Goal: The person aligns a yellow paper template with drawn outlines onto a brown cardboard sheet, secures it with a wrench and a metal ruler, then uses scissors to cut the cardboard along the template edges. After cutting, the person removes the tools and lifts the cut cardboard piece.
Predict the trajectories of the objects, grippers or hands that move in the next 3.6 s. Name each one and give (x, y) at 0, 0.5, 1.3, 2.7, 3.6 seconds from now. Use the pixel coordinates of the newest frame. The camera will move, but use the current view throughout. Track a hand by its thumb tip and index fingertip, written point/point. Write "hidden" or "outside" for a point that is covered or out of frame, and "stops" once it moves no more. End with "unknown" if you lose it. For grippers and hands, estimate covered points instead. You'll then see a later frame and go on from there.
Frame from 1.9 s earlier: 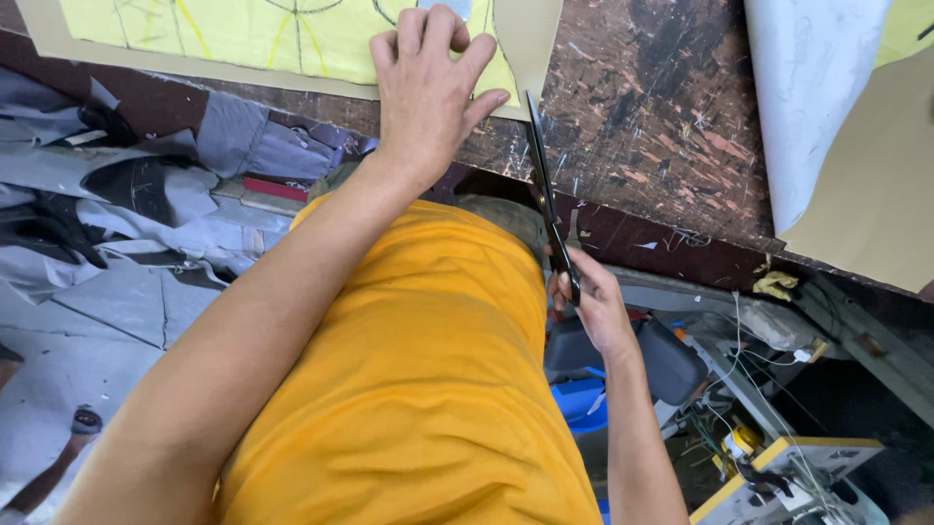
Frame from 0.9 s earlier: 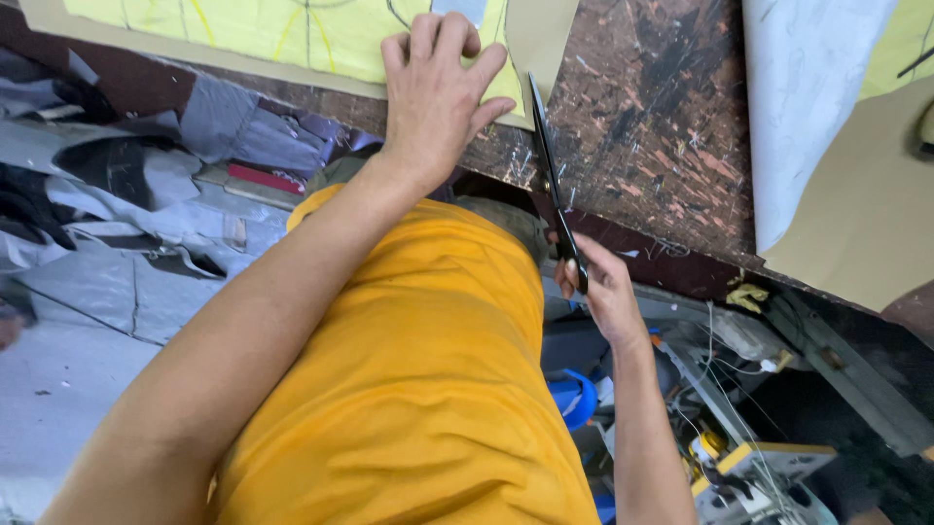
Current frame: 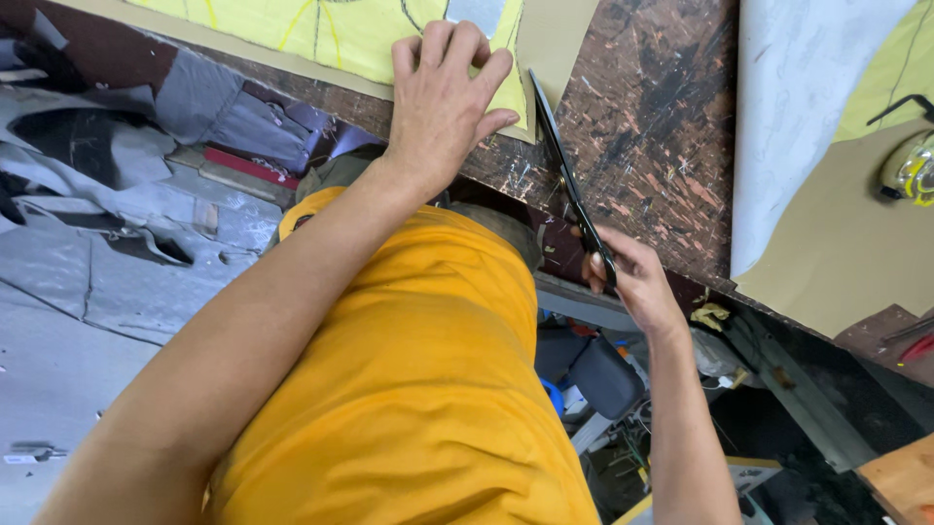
black tailor's scissors: (565, 178) (554, 172) (533, 174) (507, 168) (507, 151)
left hand: (513, 119)/(503, 65) (509, 120)/(499, 64) (503, 112)/(496, 66) (453, 104)/(496, 83) (434, 115)/(487, 101)
right hand: (586, 258)/(577, 233) (568, 255)/(557, 233) (535, 250)/(524, 227) (485, 237)/(475, 214) (479, 219)/(470, 198)

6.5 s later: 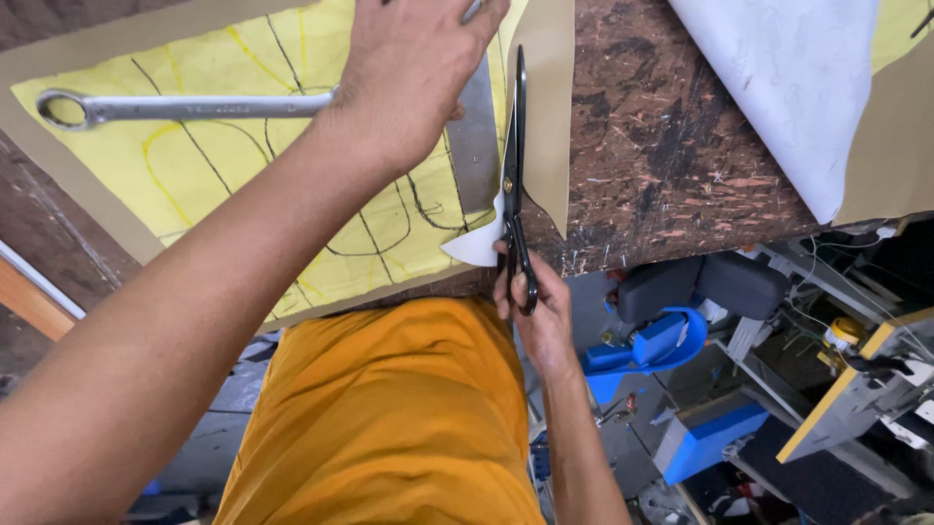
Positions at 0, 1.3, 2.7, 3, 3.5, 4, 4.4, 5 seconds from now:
black tailor's scissors: (512, 187) (502, 158) (518, 106) (530, 108) (546, 94) (593, 108) (655, 271) (779, 294)
brown cardboard offcut strip: (549, 131) (549, 131) (549, 131) (549, 131) (549, 131) (600, 98) (650, 147) (700, 122)
left hand: (451, 107)/outside (443, 111)/outside (440, 100)/outside (446, 102)/outside (450, 105)/outside (463, 100)/outside (539, 139)/(589, 94) (657, 152)/(690, 121)
right hand: (519, 278)/(499, 250) (495, 258)/(475, 229) (500, 216)/(480, 192) (515, 211)/(495, 188) (529, 197)/(513, 174) (572, 211)/(558, 189) (623, 328)/(611, 302) (729, 341)/(711, 308)

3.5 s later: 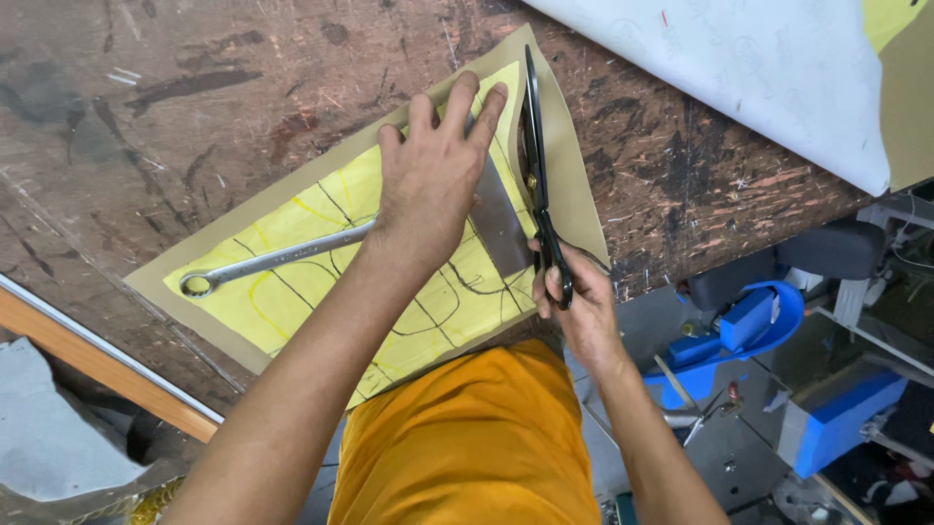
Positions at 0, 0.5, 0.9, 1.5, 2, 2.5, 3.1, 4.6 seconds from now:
black tailor's scissors: (539, 187) (589, 176) (695, 294) (841, 297) (907, 50) outside outside outside
yellow paper template: (365, 260) (365, 260) (365, 260) (365, 260) (365, 260) (365, 260) (365, 260) (361, 229)
brown cardboard sheet: (368, 260) (368, 260) (368, 260) (368, 260) (368, 260) (368, 260) (368, 260) (356, 209)
brown cardboard offcut strip: (569, 168) (599, 145) (653, 192) (699, 152) (609, 377) (539, 408) (506, 403) hidden
left hand: (462, 210)/(496, 89) (471, 203)/(501, 80) (546, 211)/(581, 164) (668, 180)/(693, 145) (565, 361)/(556, 338) (492, 380)/(475, 373) (558, 317)/(575, 286) (284, 335)/(233, 345)
right hand: (548, 270)/(531, 244) (594, 262)/(579, 240) (677, 348)/(661, 322) (794, 342)/(768, 309) (865, 116)/(869, 72) (786, 6)/outside (637, 237)/(626, 212) (605, 178)/(613, 153)

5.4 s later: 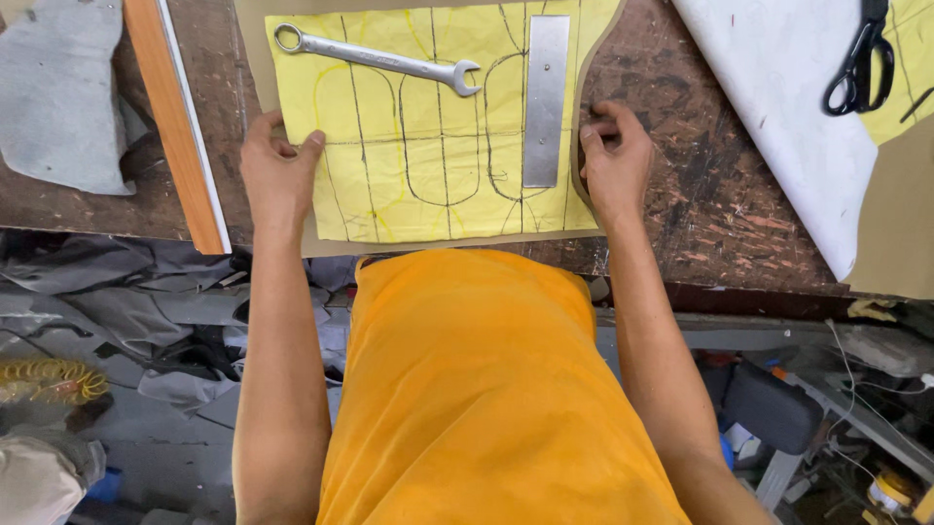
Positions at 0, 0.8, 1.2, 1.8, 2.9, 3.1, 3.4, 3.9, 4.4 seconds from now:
yellow paper template: (430, 128) (436, 127) (437, 127) (453, 120) stops
brown cardboard sheet: (425, 128) (430, 127) (431, 126) (448, 118) stops
left hand: (317, 138)/(286, 119) (312, 137)/(279, 109) (307, 141)/(277, 106) (352, 173)/(342, 132) (512, 116)/(529, 92) (385, 45)/(380, 6) (374, 38)/(366, 11) (374, 20)/(362, 17) (370, 21)/(364, 4)
right hand: (587, 132)/(595, 108) (585, 131)/(601, 102) (599, 138)/(611, 110) (595, 223)/(605, 195) (591, 236)/(599, 213) (589, 236)/(599, 213) (589, 232)/(601, 208) stops

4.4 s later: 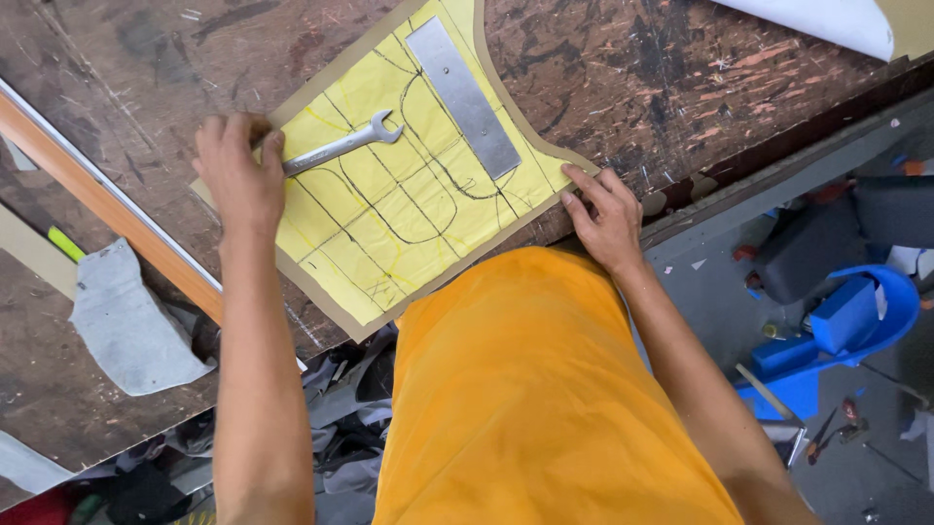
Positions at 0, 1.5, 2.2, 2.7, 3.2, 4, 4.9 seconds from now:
left hand: (277, 137)/(264, 128) (339, 298)/(295, 265) (449, 213)/(447, 180) (513, 263)/(533, 234) outside (743, 77)/(725, 62) (863, 111)/(835, 102)
right hand: (567, 195)/(570, 165) (567, 164)/(579, 152) (599, 155)/(609, 149) (664, 162)/(668, 159) unknown

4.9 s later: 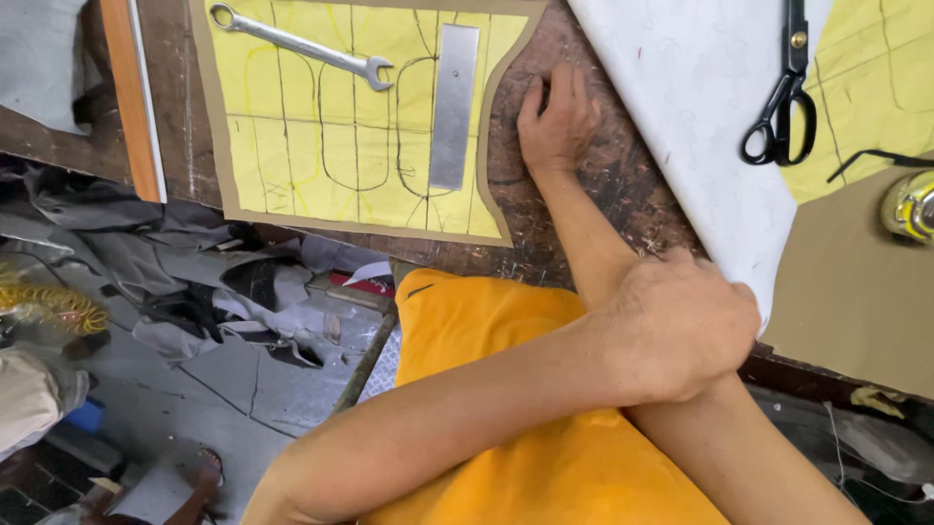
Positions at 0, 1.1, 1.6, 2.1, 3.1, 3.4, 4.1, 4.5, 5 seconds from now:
small white chalk piece: hidden outside hidden hidden (355, 171) (355, 172) (345, 177) (377, 161) (400, 216)
left hand: (694, 319)/(690, 298) (606, 227)/(627, 199) (451, 186)/(453, 130) (429, 201)/(434, 124) (431, 192)/(422, 118) (432, 192)/(423, 117) (437, 189)/(427, 114) (434, 191)/(424, 117) (427, 197)/(418, 129)
right hand: (537, 86)/(548, 84) (633, 95)/(640, 82) (790, 91)/(804, 82) unknown

